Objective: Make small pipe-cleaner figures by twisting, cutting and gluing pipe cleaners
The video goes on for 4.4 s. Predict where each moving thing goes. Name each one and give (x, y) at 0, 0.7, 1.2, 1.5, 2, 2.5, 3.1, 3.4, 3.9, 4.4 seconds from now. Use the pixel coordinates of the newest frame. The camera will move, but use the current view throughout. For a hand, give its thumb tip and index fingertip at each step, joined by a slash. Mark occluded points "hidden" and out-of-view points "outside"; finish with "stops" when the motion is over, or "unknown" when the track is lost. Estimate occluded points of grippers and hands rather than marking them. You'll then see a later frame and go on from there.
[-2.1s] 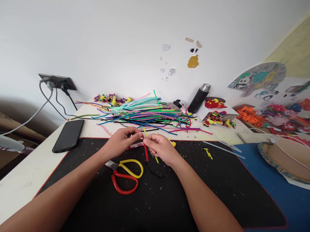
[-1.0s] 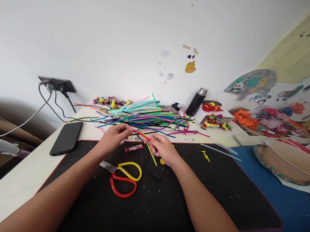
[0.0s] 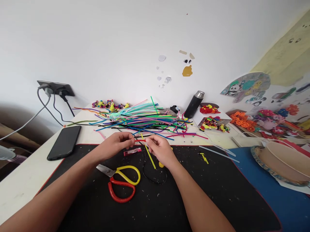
scissors with red and yellow handles: (118, 179) (118, 179) (118, 179) (118, 179) (118, 179) (118, 179) (118, 179) (118, 179) (119, 169) (120, 169)
red pipe cleaner piece: (140, 140) (140, 142) (140, 142) (140, 140) (131, 133) (130, 133) (133, 125) (139, 118) (134, 113) (123, 122)
left hand: (138, 141)/(133, 146) (140, 142)/(135, 146) (139, 141)/(136, 144) (138, 138)/(134, 143) (133, 133)/(130, 137) (131, 132)/(129, 136) (133, 124)/(131, 129) (138, 118)/(135, 122) (132, 113)/(129, 118) (119, 125)/(117, 130)
right hand: (145, 138)/(145, 143) (144, 141)/(139, 143) (144, 142)/(139, 141) (145, 140)/(143, 143) (154, 131)/(152, 135) (167, 152)/(168, 159) (170, 149)/(170, 156) (172, 149)/(171, 157) (122, 180)/(128, 165) (123, 178)/(123, 169)

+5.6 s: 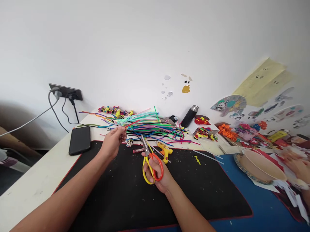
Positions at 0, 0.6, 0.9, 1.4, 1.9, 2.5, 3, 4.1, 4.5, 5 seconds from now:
scissors with red and yellow handles: (151, 161) (142, 155) (143, 159) (144, 160) (145, 160) (146, 159) (145, 160) stops
red pipe cleaner piece: (132, 124) (129, 126) (133, 132) (138, 136) (139, 137) (137, 136) (140, 138) stops
left hand: (126, 127)/(124, 131) (125, 128)/(122, 134) (129, 131)/(125, 137) (135, 136)/(131, 142) (137, 139)/(133, 143) (134, 131)/(133, 138) (138, 138)/(133, 144) stops
right hand: (149, 157)/(142, 155) (141, 147)/(133, 151) (139, 153)/(133, 154) (140, 153)/(135, 154) (141, 153)/(136, 154) (139, 152)/(138, 153) (139, 153)/(136, 153) (144, 153)/(135, 153) stops

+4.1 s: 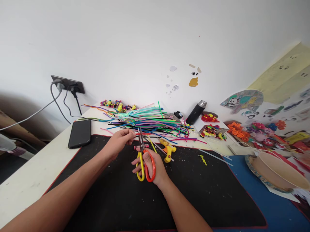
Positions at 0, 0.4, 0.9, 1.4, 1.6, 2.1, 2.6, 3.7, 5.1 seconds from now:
right hand: (144, 151)/(135, 150) (145, 151)/(135, 149) (143, 151)/(136, 150) (142, 150)/(136, 151) (142, 150)/(137, 151) (142, 150)/(137, 152) (142, 149)/(138, 154) (141, 150)/(137, 152) (136, 152)/(138, 159)

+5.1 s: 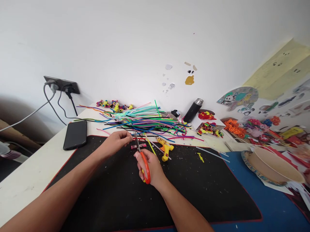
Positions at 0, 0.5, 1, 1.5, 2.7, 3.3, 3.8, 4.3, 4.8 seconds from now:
scissors with red and yellow handles: (142, 159) (142, 159) (142, 159) (146, 178) (137, 162) stops
red pipe cleaner piece: (133, 137) (133, 138) (130, 137) (127, 148) hidden hidden (126, 152) stops
short red pipe cleaner piece: hidden hidden hidden hidden (143, 136) (142, 136) (135, 138) (132, 145) (131, 148)
left hand: (134, 138)/(129, 143) (135, 139)/(128, 144) (132, 137)/(127, 142) (130, 148)/(125, 151) (129, 149)/(123, 154) (128, 150)/(124, 154) (128, 143)/(126, 147) (131, 143)/(127, 150) (129, 146)/(125, 151)
right hand: (132, 152)/(135, 158) (133, 152)/(135, 159) (134, 151)/(134, 158) (134, 174)/(137, 180) (147, 140)/(146, 142) (143, 137)/(144, 138) (140, 138)/(139, 140) (133, 147)/(133, 149) (135, 149)/(134, 150)

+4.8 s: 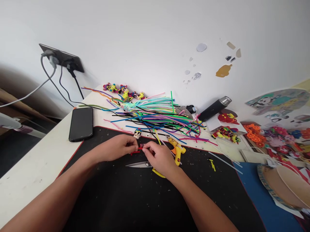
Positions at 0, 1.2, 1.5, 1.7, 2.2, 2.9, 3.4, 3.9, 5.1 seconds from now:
short red pipe cleaner piece: (140, 148) (136, 153) (139, 152) (142, 151) (147, 148) (144, 146) (147, 149) (146, 152) (144, 153)
left hand: (139, 148)/(135, 152) (126, 155)/(127, 158) (132, 153)/(130, 157) (136, 150)/(135, 154) (141, 145)/(140, 149) (142, 143)/(139, 148) (145, 147)/(141, 151) (145, 151)/(141, 154) (142, 154)/(140, 155)
right hand: (144, 150)/(143, 150) (147, 155)/(144, 157) (147, 153)/(145, 154) (147, 151)/(145, 150) (146, 150)/(144, 147) (144, 150)/(143, 158) (147, 153)/(148, 160) (148, 156)/(149, 164) (147, 154)/(145, 159)

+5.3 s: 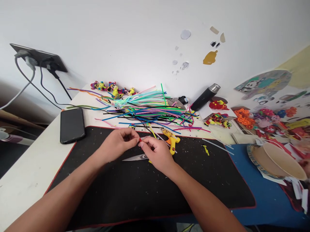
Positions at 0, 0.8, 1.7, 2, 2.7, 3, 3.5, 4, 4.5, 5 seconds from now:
short red pipe cleaner piece: (140, 140) (141, 146) (141, 149) (139, 151) (139, 152) (141, 146) (144, 146) (148, 149) stops
left hand: (142, 140)/(138, 143) (142, 143)/(140, 146) (141, 147)/(138, 150) (140, 150)/(138, 152) (137, 152)/(136, 154) (143, 146)/(139, 149) (147, 143)/(143, 147) (145, 143)/(147, 145) (145, 145)/(145, 148) (144, 145)/(145, 148)
right hand: (140, 144)/(139, 148) (141, 148)/(140, 154) (143, 152)/(144, 156) (142, 154)/(143, 158) (142, 154)/(143, 159) (142, 149)/(143, 155) (144, 146)/(144, 152) (147, 146)/(147, 153) stops

